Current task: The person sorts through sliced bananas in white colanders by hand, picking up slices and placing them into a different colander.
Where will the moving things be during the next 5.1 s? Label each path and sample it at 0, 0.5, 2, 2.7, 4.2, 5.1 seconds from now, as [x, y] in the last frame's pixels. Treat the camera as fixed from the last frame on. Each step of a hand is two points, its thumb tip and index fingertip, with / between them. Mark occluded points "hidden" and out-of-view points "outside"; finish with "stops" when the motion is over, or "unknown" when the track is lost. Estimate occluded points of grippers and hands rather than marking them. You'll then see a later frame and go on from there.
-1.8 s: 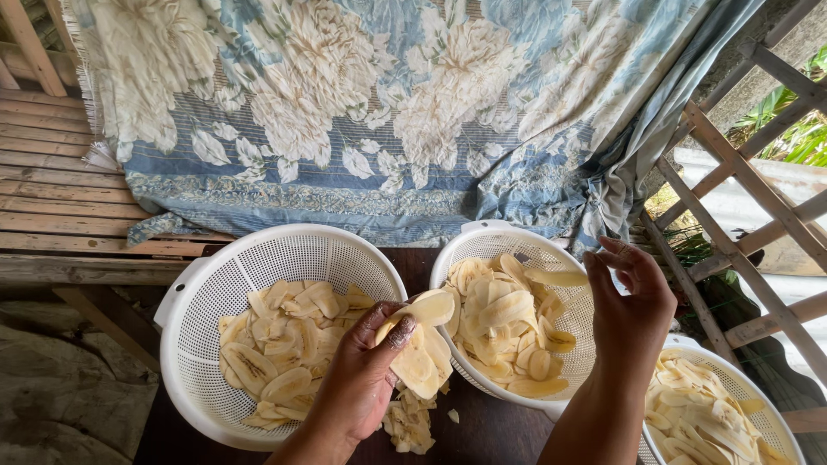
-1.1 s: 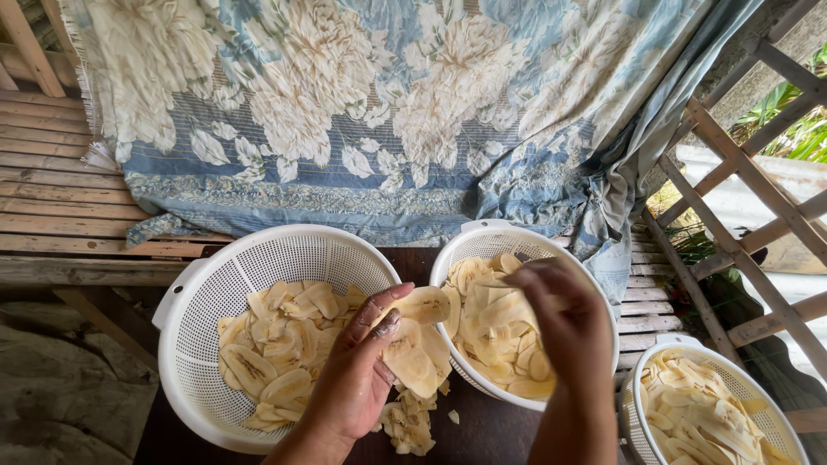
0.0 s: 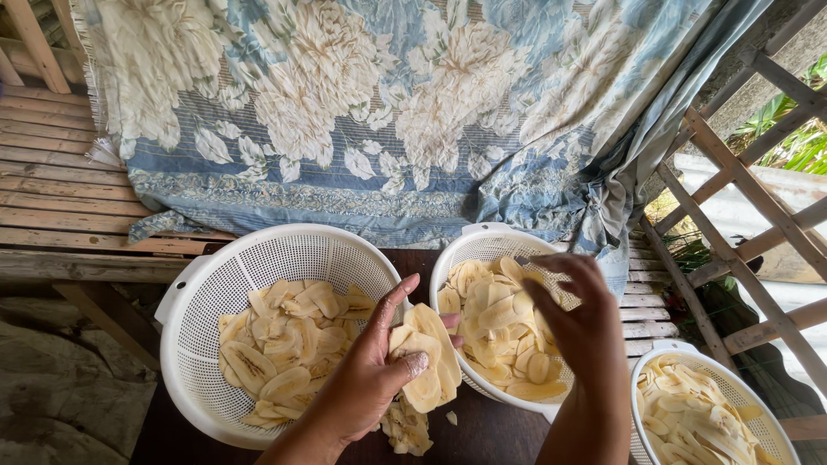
handful of banana slices: [426, 358] [425, 370] [432, 338] [405, 310] [408, 314] [473, 309]
left hand: [425, 357]/[415, 281] [427, 364]/[422, 294] [421, 349]/[409, 288] [402, 340]/[376, 266] [390, 319]/[397, 291] [468, 330]/[470, 252]
right hand: [527, 288]/[533, 265] [463, 317]/[457, 298] [500, 288]/[495, 278] [424, 331]/[407, 307] [438, 345]/[442, 331] [473, 324]/[475, 289]

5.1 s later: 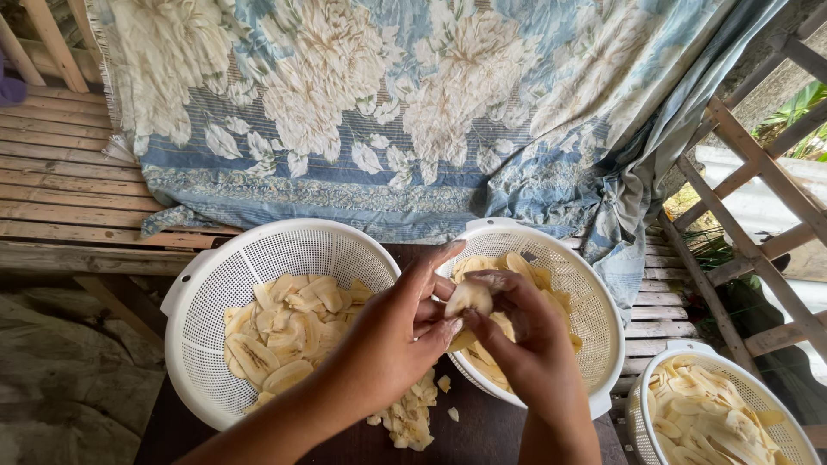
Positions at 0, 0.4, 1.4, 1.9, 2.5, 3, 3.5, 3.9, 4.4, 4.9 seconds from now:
handful of banana slices: [467, 305] [549, 289] hidden hidden hidden hidden hidden hidden hidden hidden
handful of banana slices: hidden hidden [292, 250] [379, 265] [421, 308] [414, 309] [429, 330] [436, 329] [439, 342] [407, 313]
seeded banana slice: hidden hidden hidden [392, 281] [487, 267] hidden hidden hidden hidden hidden
left hand: [461, 326]/[463, 247] [377, 289]/[380, 273] [293, 245]/[304, 233] [378, 296]/[366, 223] [414, 333]/[406, 253] [407, 312]/[406, 266] [429, 340]/[427, 277] [432, 347]/[432, 279] [430, 360]/[430, 278] [400, 332]/[391, 251]
right hand: [468, 320]/[470, 284] [575, 287]/[581, 256] [534, 285]/[531, 266] [428, 307]/[420, 281] [528, 267]/[526, 260] [448, 302]/[452, 271] [476, 302]/[468, 280] [481, 304]/[473, 274] [502, 304]/[492, 279] [486, 357]/[471, 346]

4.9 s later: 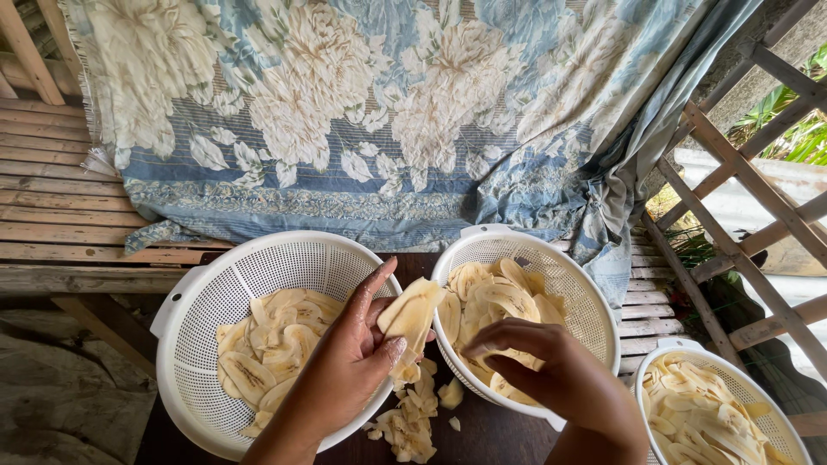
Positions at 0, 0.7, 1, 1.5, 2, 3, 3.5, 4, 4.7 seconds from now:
handful of banana slices: [410, 323] [423, 358] [426, 339] [417, 340] [389, 303] [376, 294] [391, 303] [364, 288] [426, 342]
left hand: [404, 342]/[392, 261] [421, 364]/[416, 281] [413, 353]/[413, 279] [414, 343]/[416, 281] [371, 308]/[361, 260] [364, 303]/[355, 257] [376, 308]/[378, 266] [348, 298]/[343, 251] [424, 344]/[413, 277]
right hand: [490, 365]/[474, 353] [509, 307]/[505, 284] [537, 289]/[547, 263] [479, 315]/[469, 292] [453, 315]/[448, 296] [457, 308]/[454, 286] [503, 293]/[496, 278] [460, 319]/[451, 307] [442, 334]/[437, 303]

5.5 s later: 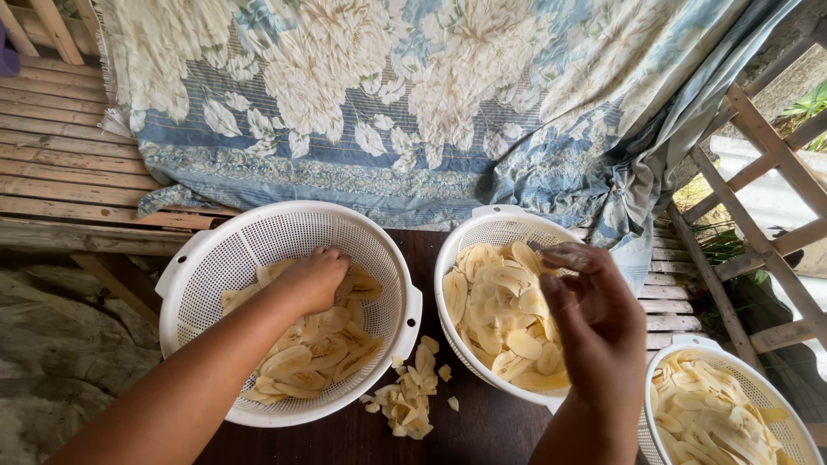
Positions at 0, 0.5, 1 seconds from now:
right hand: [547, 281]/[552, 254] [506, 290]/[509, 260] [480, 296]/[480, 269]

